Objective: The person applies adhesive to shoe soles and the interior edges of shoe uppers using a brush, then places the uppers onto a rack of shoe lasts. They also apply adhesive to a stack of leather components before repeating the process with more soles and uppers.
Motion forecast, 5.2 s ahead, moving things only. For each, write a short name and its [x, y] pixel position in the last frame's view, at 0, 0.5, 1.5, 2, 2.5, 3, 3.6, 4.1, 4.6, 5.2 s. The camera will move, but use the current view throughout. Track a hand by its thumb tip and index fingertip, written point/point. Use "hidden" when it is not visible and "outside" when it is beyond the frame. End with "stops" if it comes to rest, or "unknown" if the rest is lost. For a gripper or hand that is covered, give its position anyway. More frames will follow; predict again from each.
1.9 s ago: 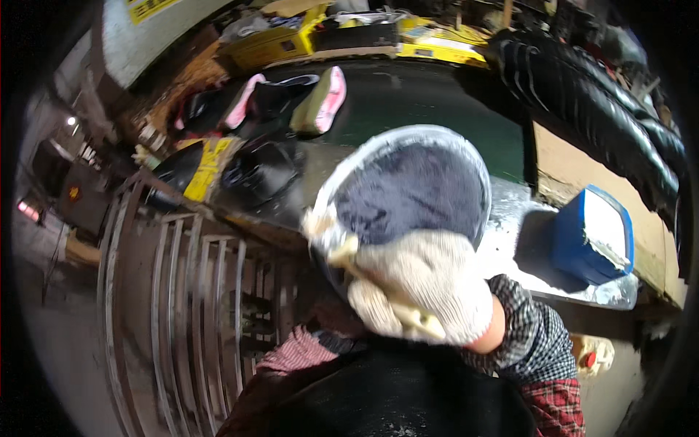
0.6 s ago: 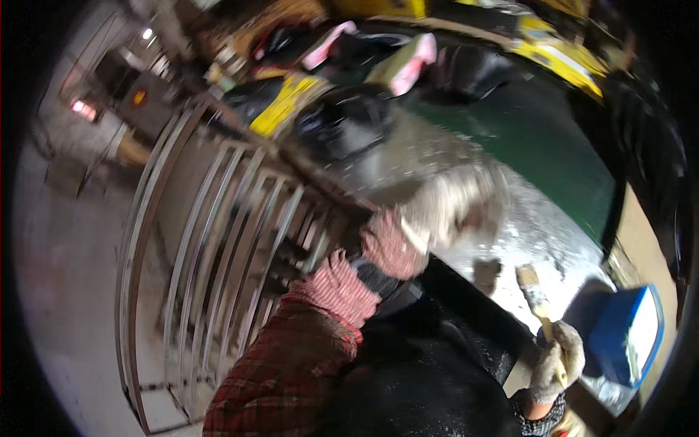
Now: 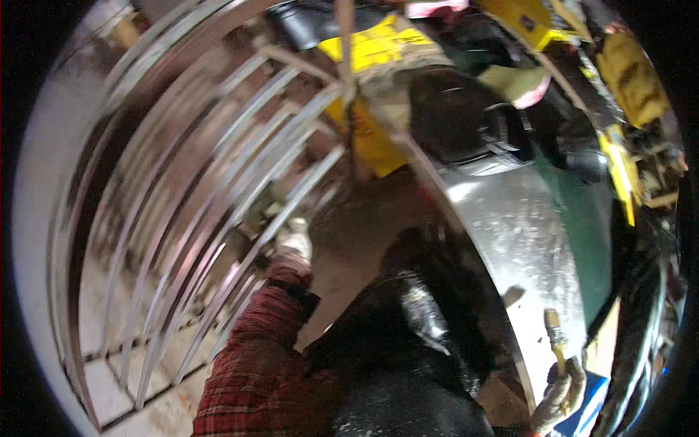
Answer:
glue brush: [557, 344] [548, 361] [576, 433] [537, 367] [504, 412] [529, 389] [533, 370] [542, 371] [600, 416] [586, 412]
green shoe last with pink sole: [273, 213] [326, 232] [511, 328] [494, 318] [494, 304] [491, 312] [510, 317] [613, 185] stops
black fleece-lined shoe upper: [464, 115] [464, 115] [464, 115] [464, 115] [464, 115] [464, 115] [464, 115] [464, 115] [496, 20] [500, 297]
left hand: [300, 222]/[293, 220] [315, 256]/[332, 251] [446, 315]/[455, 346] [450, 302]/[466, 327] [442, 293]/[460, 317] [463, 301]/[481, 316] [452, 292]/[467, 315] [536, 154]/[540, 119] [525, 21]/[509, 11] [492, 311]/[487, 299]
right hand: [569, 377]/[572, 360] [549, 380]/[554, 373] outside [552, 374]/[547, 367] [513, 423]/[518, 410] [534, 408]/[545, 389] [518, 399]/[536, 390] [531, 397]/[545, 388] [583, 434]/[590, 428] [580, 426]/[584, 420]

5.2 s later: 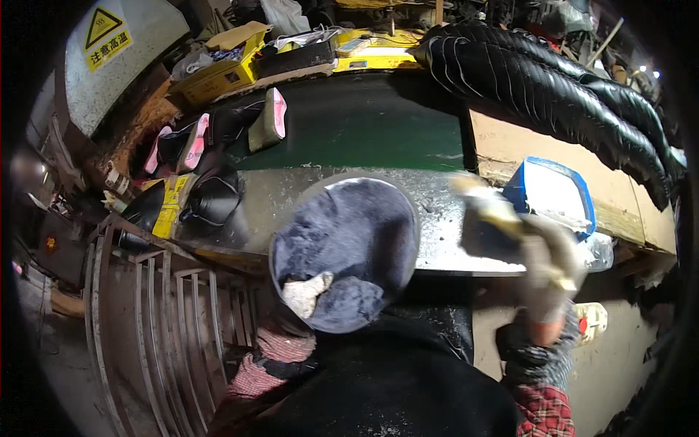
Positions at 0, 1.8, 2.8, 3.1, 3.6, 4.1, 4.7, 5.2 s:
glue brush: [505, 219] [410, 259] [415, 234] [406, 253] [577, 156] [584, 225] [356, 288] [332, 266]
black fleece-lined shoe upper: [344, 253] [321, 190] [260, 121] stops
green shoe last with pink sole: hidden hidden [237, 358] [232, 353] [273, 286] [317, 268] [329, 271] [326, 268]
left hand: [321, 273]/[329, 267] [305, 229]/[310, 223] [252, 344]/[245, 350] [240, 347]/[243, 339] [238, 320]/[255, 318] [290, 300]/[316, 314] [293, 291]/[324, 294] [287, 298]/[309, 309]
right hand: [527, 234]/[521, 224] [434, 266]/[432, 260] [434, 243]/[437, 215] [420, 264]/[428, 244] [590, 188]/[597, 175] [605, 226]/[601, 227] [391, 288]/[381, 280] [351, 273]/[349, 270]

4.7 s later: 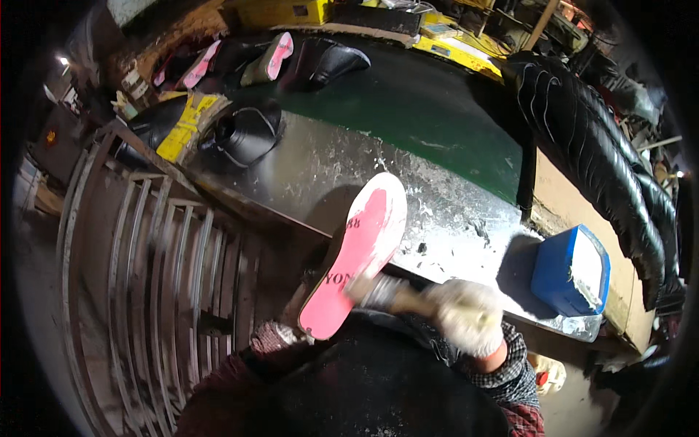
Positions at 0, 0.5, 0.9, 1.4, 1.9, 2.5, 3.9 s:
glue brush: [406, 298] [394, 270] [423, 236] [450, 241] [606, 282] [477, 237] [486, 279]
green shoe last with pink sole: [353, 255] [358, 255] [358, 233] [355, 84] stops
black fleece-lined shoe upper: [246, 133] [246, 133] [246, 133] [246, 133] [248, 126] [365, 245] [392, 211]
left hand: [307, 265]/[343, 279] [305, 276]/[334, 300] [297, 250]/[331, 247] [244, 112]/[213, 82] [213, 134]/[229, 123] [345, 269]/[348, 272] [397, 286]/[401, 240]
right hand: [446, 311]/[436, 298] [415, 286]/[410, 279] [444, 270]/[444, 255] [468, 273]/[469, 255] [617, 285]/[614, 283] [480, 268]/[493, 243] [501, 288]/[500, 285]

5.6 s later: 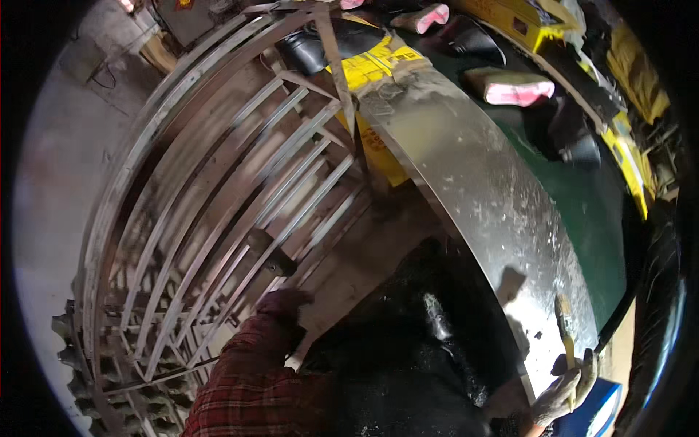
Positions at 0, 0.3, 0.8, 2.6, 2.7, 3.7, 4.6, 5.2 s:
glue brush: [568, 341] [555, 340] [642, 373] [485, 385] [536, 358] [553, 269] outside hidden
green shoe last with pink sole: [270, 251] [262, 256] [358, 266] [494, 338] [490, 342] [539, 203] hidden hidden
bare metal rack: [229, 208] [229, 208] [229, 208] [229, 208] [229, 208] [229, 208] [166, 237] [153, 277]
left hand: [319, 286]/[317, 286] [277, 249]/[272, 248] [305, 291]/[322, 294] [453, 299]/[466, 331] [465, 297]/[478, 329] [473, 208]/[488, 238] [94, 321]/[93, 323] [122, 336]/[139, 356]

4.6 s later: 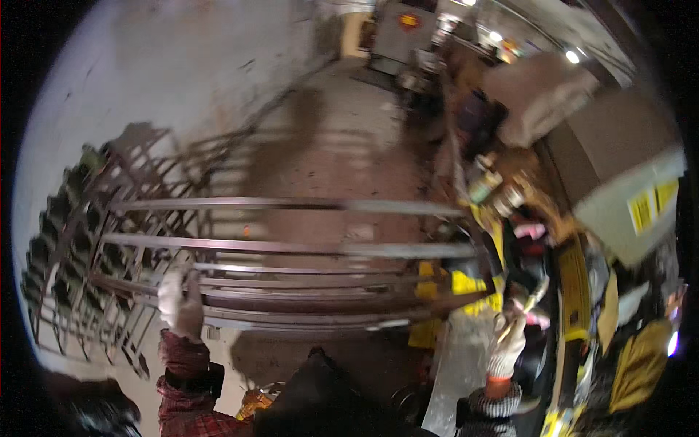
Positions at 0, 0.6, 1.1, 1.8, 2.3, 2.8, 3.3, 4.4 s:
glue brush: [530, 300] hidden hidden [150, 209] hidden hidden hidden hidden
bare metal rack: [295, 268] [257, 270] [173, 323] [93, 408] hidden hidden hidden hidden
metal rack loaded with green lasts: [82, 251] [82, 251] [82, 251] [82, 251] [57, 220] [69, 230] [97, 245] [219, 256]
left hand: [198, 271]/[193, 268] [210, 297]/[208, 317] [156, 344]/[161, 354] [125, 414]/[116, 428] [62, 340]/[47, 338] [60, 319]/[55, 319] [73, 291]/[69, 285] [143, 269]/[139, 258]
right hand: [504, 323]/[510, 316] [477, 227]/[482, 219] [310, 163]/[315, 148] [139, 203]/[143, 206] [120, 182]/[121, 190] [122, 207]/[123, 207] [181, 271]/[185, 264] [324, 394]/[335, 396]

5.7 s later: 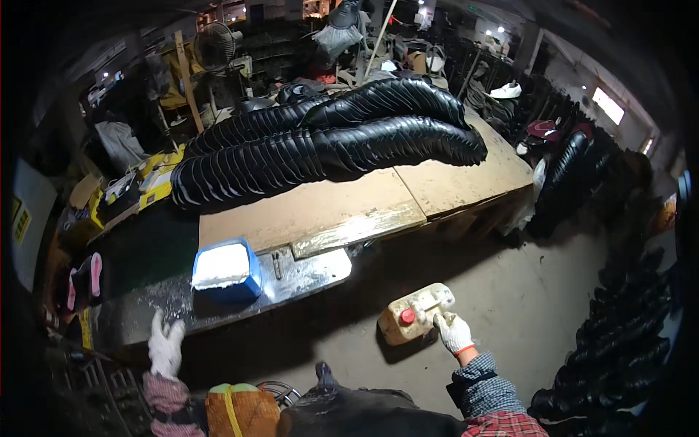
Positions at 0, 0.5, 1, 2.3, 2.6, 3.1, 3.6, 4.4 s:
glue brush: [442, 314] [399, 207] [372, 150] [366, 127] [340, 149] [356, 184] [360, 203] [155, 251]
long stack of black leather uppers: [273, 166] [273, 166] [271, 170] [259, 189] [232, 213] [202, 209] [230, 221] [163, 213]
left hand: [181, 326]/[161, 311] [180, 205]/[170, 221] [179, 187]/[163, 206] [198, 224]/[189, 226] [174, 252]/[166, 259] [157, 303]/[159, 310] [122, 285]/[137, 290] [112, 287]/[116, 287]
right hand: [435, 317]/[442, 320] [394, 202]/[392, 202] [366, 150]/[365, 150] [358, 131]/[369, 134] [331, 156]/[337, 152] [348, 185]/[354, 190] [375, 212]/[371, 213] [159, 252]/[161, 244]

